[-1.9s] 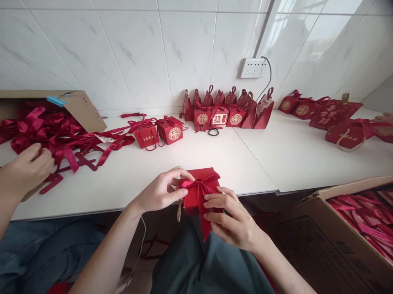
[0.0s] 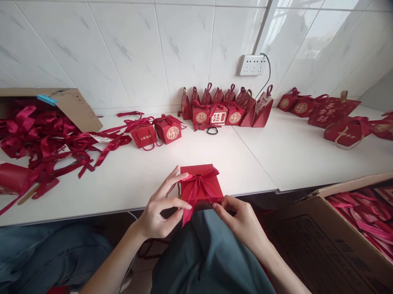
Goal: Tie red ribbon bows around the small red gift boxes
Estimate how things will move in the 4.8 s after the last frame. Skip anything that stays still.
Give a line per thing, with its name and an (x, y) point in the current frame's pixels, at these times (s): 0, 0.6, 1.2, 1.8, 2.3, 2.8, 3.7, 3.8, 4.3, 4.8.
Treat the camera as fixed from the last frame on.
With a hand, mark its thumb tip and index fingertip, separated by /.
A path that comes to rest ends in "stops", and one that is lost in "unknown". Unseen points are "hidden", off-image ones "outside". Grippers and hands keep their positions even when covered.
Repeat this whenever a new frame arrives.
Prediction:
red gift box with ribbon bow and gold rope handles: (200, 185) (201, 187) (201, 186) (202, 186) (214, 191) (243, 192) (284, 177) (307, 170) (348, 178) (370, 192)
left hand: (180, 209)/(192, 215) (187, 171)/(174, 186) (185, 174)/(174, 191) (183, 172)/(179, 184) (202, 187)/(201, 189) (244, 225)/(264, 241) (206, 167)/(204, 170) (217, 169)/(215, 171) (231, 185)/(225, 171) (231, 186)/(226, 171)
right hand: (213, 204)/(223, 218) (209, 162)/(224, 179) (212, 166)/(221, 182) (218, 216)/(214, 165) (217, 208)/(230, 164) (239, 204)/(285, 180) (277, 196)/(324, 163) (323, 185)/(323, 161) outside/(341, 175) (343, 210)/outside

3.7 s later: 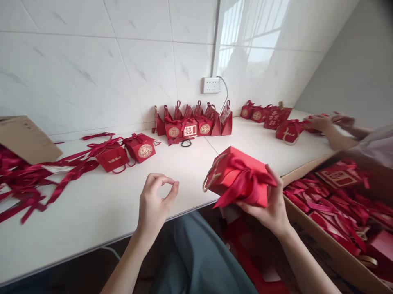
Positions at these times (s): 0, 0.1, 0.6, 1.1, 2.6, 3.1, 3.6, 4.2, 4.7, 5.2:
red gift box with ribbon bow and gold rope handles: (239, 179) (257, 169) (283, 172) (295, 180) outside outside (354, 181) (328, 174) hidden hidden
left hand: (175, 182)/(174, 185) (188, 181)/(187, 184) (206, 194)/(201, 181) (207, 195)/(202, 181) (198, 191)/(202, 186) unknown
right hand: (238, 197)/(263, 163) (267, 181)/(267, 160) (321, 172)/(280, 169) (285, 199)/(312, 170) outside outside (347, 188)/(371, 181) (323, 178)/(342, 171) unknown

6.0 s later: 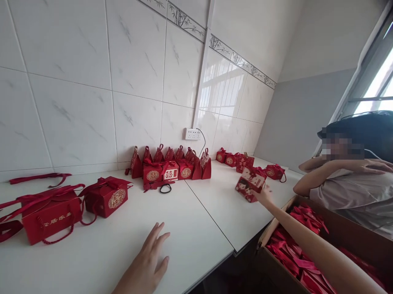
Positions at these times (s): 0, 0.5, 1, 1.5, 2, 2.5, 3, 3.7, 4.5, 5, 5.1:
red gift box with gold emblem, ribbon and red cord handles: (107, 196) (107, 196) (128, 214) (157, 277) (154, 285) (158, 284) (156, 287) outside outside outside outside
red and white gift box with cartoon couple: (251, 184) (243, 167) stops
left hand: (163, 253)/(170, 235) (134, 224)/(129, 205) (130, 230)/(128, 210) (142, 270)/outside (130, 287)/outside outside outside (127, 184)/(151, 169) (71, 238)/(72, 240) (147, 282)/(135, 280) outside
right hand: (246, 190)/(248, 186) (229, 252)/(223, 240) unknown

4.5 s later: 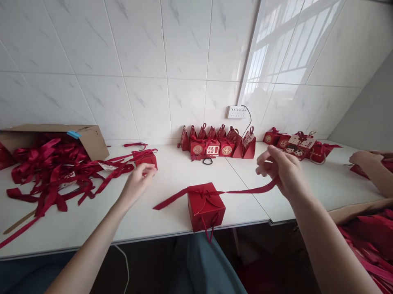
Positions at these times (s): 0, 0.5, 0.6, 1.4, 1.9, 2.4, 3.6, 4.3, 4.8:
red gift box with gold emblem, ribbon and red cord handles: (206, 207) (205, 210) (205, 213) (205, 213) (203, 215) (194, 213) (193, 216) (195, 214) (198, 216)
left hand: (159, 168)/(159, 171) (198, 201)/(190, 200) (197, 206)/(187, 207) (189, 205)/(178, 214) (188, 206)/(179, 218) (186, 213)/(181, 227) (186, 205)/(185, 212) (197, 187)/(193, 188) (196, 205)/(200, 201)
right hand: (261, 146)/(258, 162) (215, 197)/(223, 200) (215, 198)/(227, 199) (225, 202)/(230, 218) (225, 201)/(230, 217) (197, 194)/(193, 202) (196, 196)/(194, 196) (198, 197)/(202, 192) (201, 197)/(203, 196)

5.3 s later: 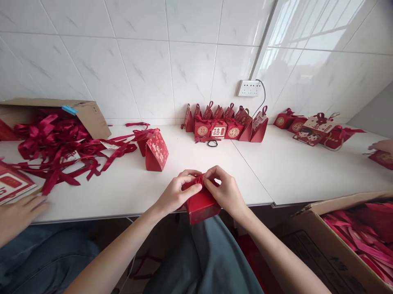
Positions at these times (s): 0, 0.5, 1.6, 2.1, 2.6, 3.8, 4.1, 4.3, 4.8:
red gift box with gold emblem, ribbon and red cord handles: (201, 200) (200, 199) (188, 199) (190, 203) (194, 200) stops
left hand: (200, 183)/(204, 186) (197, 180)/(203, 188) (184, 181)/(193, 180) (183, 178)/(191, 185) (180, 194)/(183, 197) (180, 188)/(175, 200) (179, 188)/(169, 202) (178, 189)/(168, 203) (179, 190)/(170, 201)
right hand: (204, 178)/(205, 180) (206, 189)/(202, 186) (197, 189)/(191, 189) (207, 187)/(199, 189) (214, 184)/(214, 192) (205, 192)/(220, 209) (206, 188)/(219, 204) (208, 188)/(219, 202) (211, 188)/(222, 202)

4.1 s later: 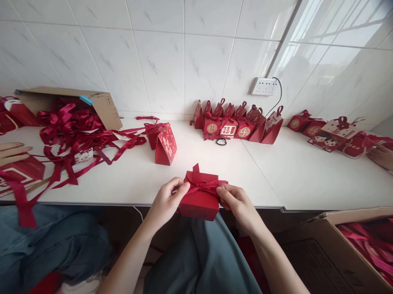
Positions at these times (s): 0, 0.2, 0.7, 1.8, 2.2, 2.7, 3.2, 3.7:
red gift box with gold emblem, ribbon and red cord handles: (200, 196) (202, 196) (202, 196) (204, 184) stops
left hand: (189, 183)/(179, 196) (189, 183)/(177, 196) (189, 185)/(180, 195) (187, 178)/(183, 187) (192, 176)/(189, 175) (193, 222)/(194, 226) (195, 165)/(185, 177) (193, 167)/(185, 178)
right hand: (217, 185)/(229, 202) (219, 185)/(229, 200) (222, 185)/(232, 200) (207, 200)/(222, 165) (203, 195)/(219, 161) (207, 203)/(223, 160) (217, 165)/(227, 179) (224, 178)/(225, 179)

